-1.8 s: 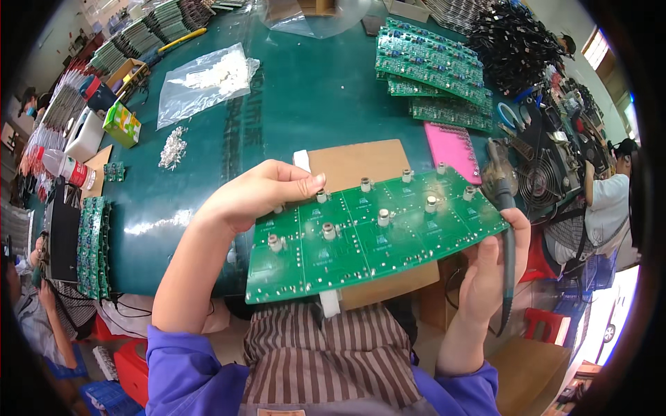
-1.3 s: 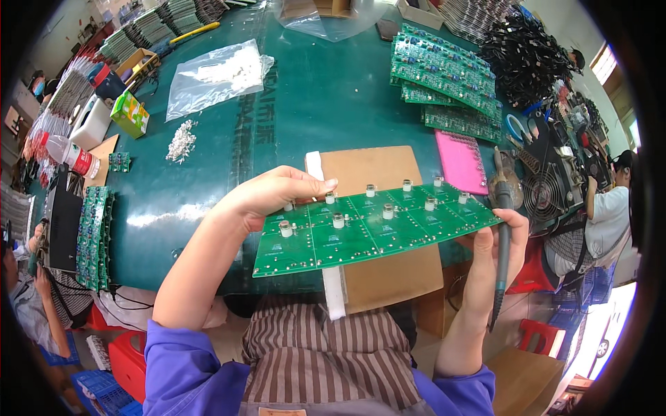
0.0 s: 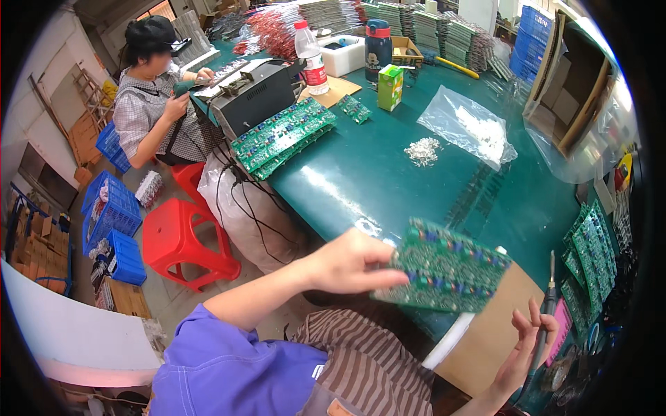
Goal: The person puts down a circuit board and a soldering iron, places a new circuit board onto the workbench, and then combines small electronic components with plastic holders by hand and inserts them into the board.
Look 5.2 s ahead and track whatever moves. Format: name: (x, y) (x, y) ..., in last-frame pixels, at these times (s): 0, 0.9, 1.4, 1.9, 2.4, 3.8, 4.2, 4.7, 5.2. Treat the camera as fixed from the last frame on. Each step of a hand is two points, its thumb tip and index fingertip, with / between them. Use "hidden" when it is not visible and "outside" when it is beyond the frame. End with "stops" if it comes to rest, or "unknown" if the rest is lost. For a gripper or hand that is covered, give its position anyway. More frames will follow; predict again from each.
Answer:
green circuit board with white holders: (445, 268) (267, 132) (280, 132) (280, 132) (280, 132) (280, 132) (280, 132) (280, 132) hidden
soldering iron: (546, 317) (527, 355) hidden (559, 394) hidden hidden hidden hidden hidden
brown cardboard pad with white edge: (491, 333) (491, 333) (491, 333) (491, 333) (491, 333) (509, 332) (558, 320) (376, 204) (385, 116)
left hand: (395, 277)/(386, 271) (220, 151)/(215, 174) (220, 154)/(226, 168) (256, 198)/(263, 196) (270, 209)/(270, 204) (290, 211)/(289, 210) (295, 211)/(275, 205) (397, 308)/(400, 271) (267, 173)/(256, 161)
right hand: (537, 326)/(542, 314) (444, 390)/(480, 380) unknown

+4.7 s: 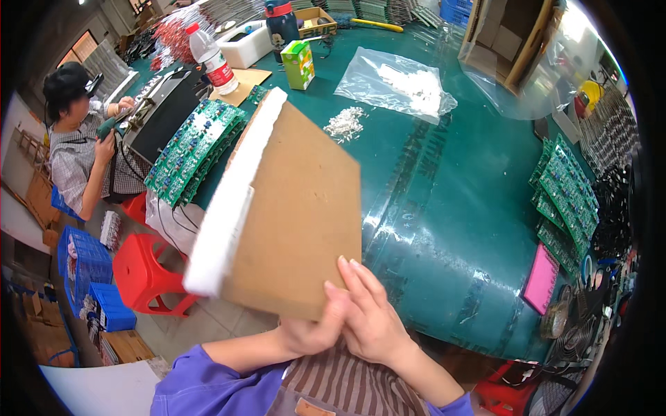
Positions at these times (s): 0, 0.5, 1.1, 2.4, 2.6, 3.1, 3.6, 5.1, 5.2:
brown cardboard pad with white edge: (286, 208) (210, 136) (280, 140) stops
green drink carton with straw: (299, 64) (299, 64) (299, 64) (344, 48) (445, 89) (488, 379) (529, 387) (453, 347) (453, 347)
left hand: (345, 308)/(337, 269) (187, 196)/(175, 187) (226, 180)/(178, 168) (347, 38)/(319, 27) (440, 69)/(401, 22) (485, 379)/(511, 353) (535, 411)/(548, 382) (453, 342)/(501, 340) (461, 363)/(506, 345)

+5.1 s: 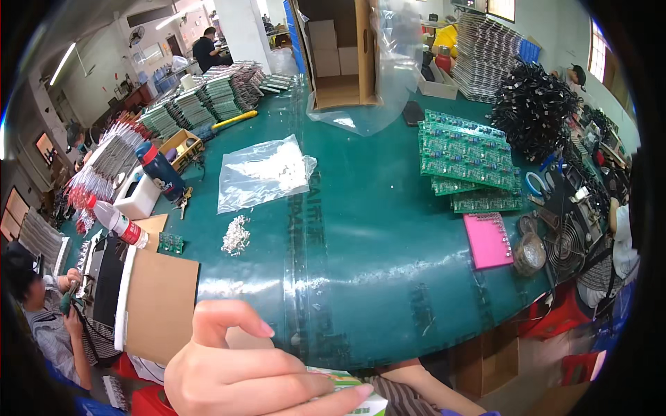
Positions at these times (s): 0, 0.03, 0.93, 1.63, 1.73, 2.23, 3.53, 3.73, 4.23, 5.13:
green drink carton with straw: (343, 393) (342, 393) (344, 385) (347, 392) (349, 386) (346, 377) (365, 387) (367, 380) (372, 389) (325, 305)
left hand: (321, 394)/(359, 383) (337, 407)/(361, 388) outside outside outside/(369, 410) outside (361, 397)/(409, 393) (369, 398)/(414, 401) (360, 387)/(407, 373) (331, 346)/(358, 268)

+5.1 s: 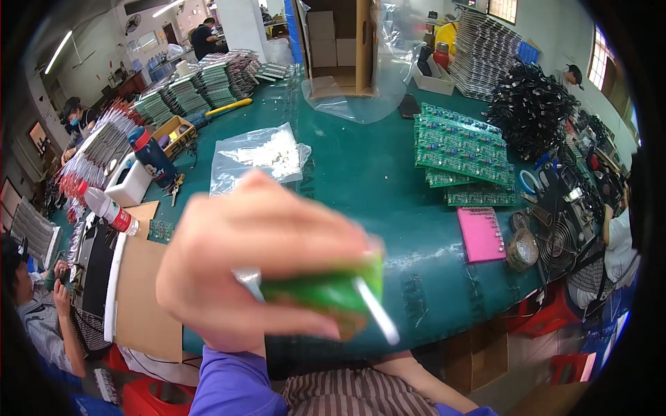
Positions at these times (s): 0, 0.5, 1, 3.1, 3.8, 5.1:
green drink carton with straw: (323, 288) (241, 128) (187, 141) (175, 195) stops
green circuit board panel: (461, 147) (461, 147) (461, 147) (461, 147) (452, 144) (368, 286)
left hand: (329, 330)/(358, 247) (238, 105)/(210, 89) (186, 112)/(151, 113) unknown
right hand: (364, 351)/(362, 336) (366, 353)/(366, 337) (367, 353)/(368, 336) (466, 213)/(462, 180) (477, 171)/(469, 123) (366, 300)/(365, 290)

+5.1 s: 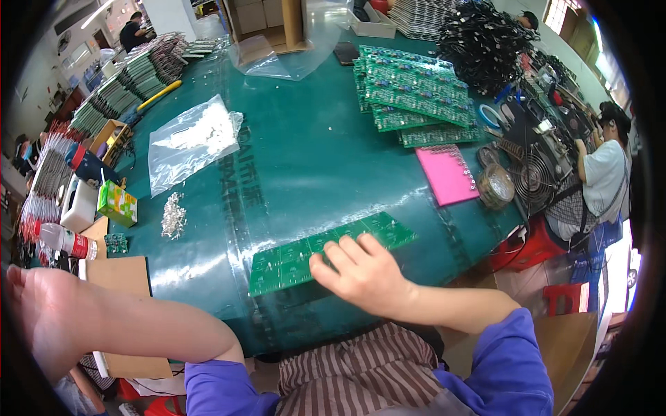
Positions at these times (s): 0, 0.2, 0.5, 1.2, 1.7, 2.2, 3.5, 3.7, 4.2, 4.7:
green circuit board panel: (331, 253) (332, 268) (328, 273) stops
handful of white plastic holders: hidden hidden hidden hidden (216, 122) (199, 121) hidden hidden (277, 191) (292, 244)
small electronic component with leads: hidden hidden hidden hidden (460, 156) (444, 156) (259, 169) (254, 171) (286, 164) (320, 217)
right hand: (331, 270)/(327, 259) (338, 311)/(332, 281) (437, 185)/(443, 176) (466, 159)/(469, 157) (463, 158)/(465, 156) (446, 160)/(445, 157) (258, 174)/(265, 166) (251, 179)/(257, 171) (289, 162)/(292, 159) (325, 218)/(326, 208)

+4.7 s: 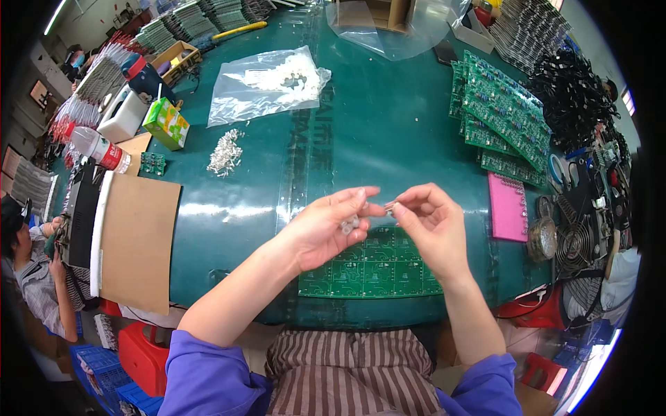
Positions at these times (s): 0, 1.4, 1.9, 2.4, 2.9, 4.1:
handful of white plastic holders: (350, 224) hidden (278, 204) (277, 208) (273, 209) (349, 292)
small electronic component with leads: (390, 207) (360, 213) (326, 221) (325, 220) (324, 227) (320, 228)
white plastic holder: hidden (356, 209) (326, 223) (325, 222) (324, 229) (320, 229)
left hand: (362, 188)/(375, 197) (352, 208)/(358, 215) (274, 180)/(285, 174) (275, 185)/(286, 169) (269, 175)/(283, 173) (358, 260)/(373, 257)
right hand: (395, 209)/(399, 200) (362, 227)/(365, 219) (333, 219)/(332, 212) (333, 222)/(333, 215) (333, 229)/(334, 225) (530, 200)/(530, 198)

